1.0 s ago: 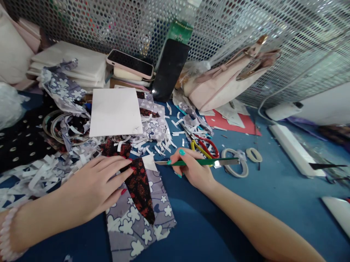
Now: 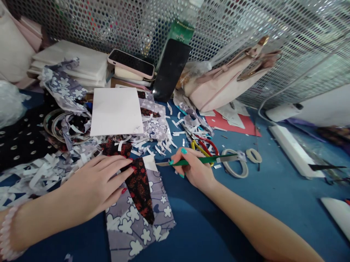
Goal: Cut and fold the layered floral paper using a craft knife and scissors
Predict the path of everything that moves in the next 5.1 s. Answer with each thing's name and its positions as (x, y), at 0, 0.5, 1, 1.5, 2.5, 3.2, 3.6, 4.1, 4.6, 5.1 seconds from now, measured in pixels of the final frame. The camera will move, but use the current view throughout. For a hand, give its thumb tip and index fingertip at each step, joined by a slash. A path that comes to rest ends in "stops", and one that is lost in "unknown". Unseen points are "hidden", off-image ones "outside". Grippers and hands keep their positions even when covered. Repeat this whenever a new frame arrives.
green craft knife: (198, 161) (198, 159) (198, 161) (199, 162) (196, 169) (194, 175) (196, 174) (191, 176) (175, 178) (169, 176)
right hand: (179, 149)/(176, 165) (178, 148)/(175, 165) (179, 148)/(176, 164) (178, 149)/(175, 165) (175, 158)/(168, 171) (172, 170)/(163, 180) (175, 169)/(166, 179) (171, 169)/(163, 168) (161, 164)/(160, 170) (156, 163)/(155, 170)

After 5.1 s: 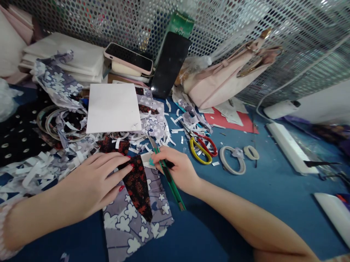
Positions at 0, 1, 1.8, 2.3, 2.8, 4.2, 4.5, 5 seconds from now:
green craft knife: (167, 173) (168, 167) (214, 173) (211, 178) (209, 177) (207, 176) (208, 172) (204, 171)
right hand: (154, 161)/(153, 168) (162, 159)/(157, 160) (175, 162)/(169, 166) (178, 165)/(172, 176) (177, 164)/(171, 177) (176, 166)/(171, 180) (176, 159)/(172, 175) (176, 162)/(172, 178)

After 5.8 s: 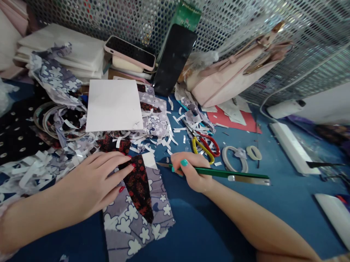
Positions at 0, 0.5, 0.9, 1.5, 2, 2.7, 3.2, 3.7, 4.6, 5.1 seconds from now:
green craft knife: (213, 172) (213, 172) (212, 169) (212, 168) (211, 168) (189, 175) (178, 179) (175, 180) (174, 185) (187, 168)
right hand: (179, 160)/(174, 174) (178, 161)/(175, 175) (181, 158)/(175, 172) (179, 157)/(175, 172) (178, 158)/(174, 173) (163, 162)/(158, 164) (159, 164)/(157, 166) (159, 162)/(156, 166) (158, 166)/(156, 170) (168, 152)/(173, 152)

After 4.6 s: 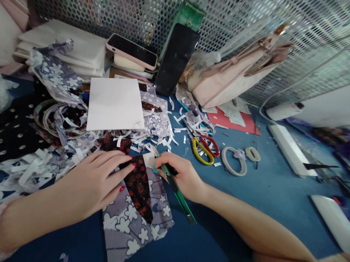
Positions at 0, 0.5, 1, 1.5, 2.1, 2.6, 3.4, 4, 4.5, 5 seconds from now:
green craft knife: (174, 185) (188, 168) (218, 177) (217, 178) (215, 178) (212, 177) (212, 177) (211, 175) (207, 175) (189, 175)
layered purple and black floral paper: (137, 205) (137, 205) (136, 204) (135, 204) (135, 203) (134, 204) (133, 203) (131, 198) (134, 199) (134, 200)
left hand: (120, 181)/(134, 169) (120, 180)/(134, 170) (118, 182)/(135, 169) (116, 179)/(133, 168) (114, 178)/(133, 168) stops
right hand: (159, 166)/(156, 170) (169, 152)/(174, 152) (182, 161)/(176, 177) (181, 161)/(175, 177) (181, 161)/(175, 176) (180, 162)/(174, 176) (179, 160)/(171, 174) (181, 165)/(171, 174) (174, 167)/(166, 175) (161, 162)/(161, 162)

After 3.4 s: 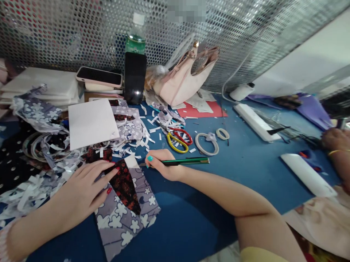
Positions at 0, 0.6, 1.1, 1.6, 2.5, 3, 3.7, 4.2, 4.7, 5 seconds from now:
green craft knife: (175, 162) (173, 161) (172, 162) (163, 167) (157, 177) (153, 179) (162, 166) (158, 168) (155, 172) (153, 169)
layered purple and black floral paper: (125, 204) (123, 199) (125, 199) (126, 200) (126, 201) (127, 201) (127, 202) (123, 222) stops
left hand: (103, 186)/(117, 172) (102, 185)/(117, 171) (101, 184)/(117, 171) (102, 185)/(117, 172) (102, 185)/(118, 172) (103, 186)/(119, 172) (104, 187)/(119, 175) (110, 204)/(126, 197) (106, 192)/(120, 176) (107, 190)/(119, 174)
right hand: (147, 156)/(149, 169) (145, 159)/(147, 169) (143, 162)/(145, 172) (140, 162)/(140, 162) (138, 165)/(139, 171) (139, 167)/(140, 174) (146, 150)/(148, 149) (143, 154)/(136, 156) (139, 163)/(133, 163) (140, 160)/(134, 159)

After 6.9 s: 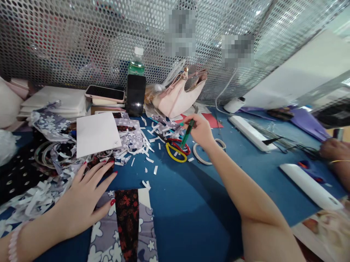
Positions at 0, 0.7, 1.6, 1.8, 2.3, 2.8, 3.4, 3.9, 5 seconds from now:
green craft knife: (188, 131) (181, 138) (157, 190) (160, 190) (173, 160) (181, 149) (207, 146) (213, 145) (177, 189)
small lilac paper scrap: (208, 147) (208, 147) (208, 147) (208, 147) (208, 147) (208, 147) (208, 147) (208, 147) (158, 179)
crumpled purple floral offcut: (171, 125) (172, 152) (172, 152) (172, 152) (172, 152) (172, 152) (172, 152) (172, 152) hidden
left hand: (110, 195)/(118, 175) (108, 197)/(122, 181) (106, 198)/(121, 190) (106, 199)/(122, 190) (104, 200)/(121, 194) (96, 193)/(109, 188) (96, 195)/(110, 189) (96, 194)/(110, 187) (143, 193)/(143, 179)
right hand: (182, 126)/(182, 124) (173, 133)/(170, 131) (149, 183)/(143, 185) (148, 177)/(145, 181) (161, 157)/(157, 155) (178, 141)/(170, 144) (213, 145)/(201, 146) (216, 144)/(209, 144) (165, 174)/(155, 181)

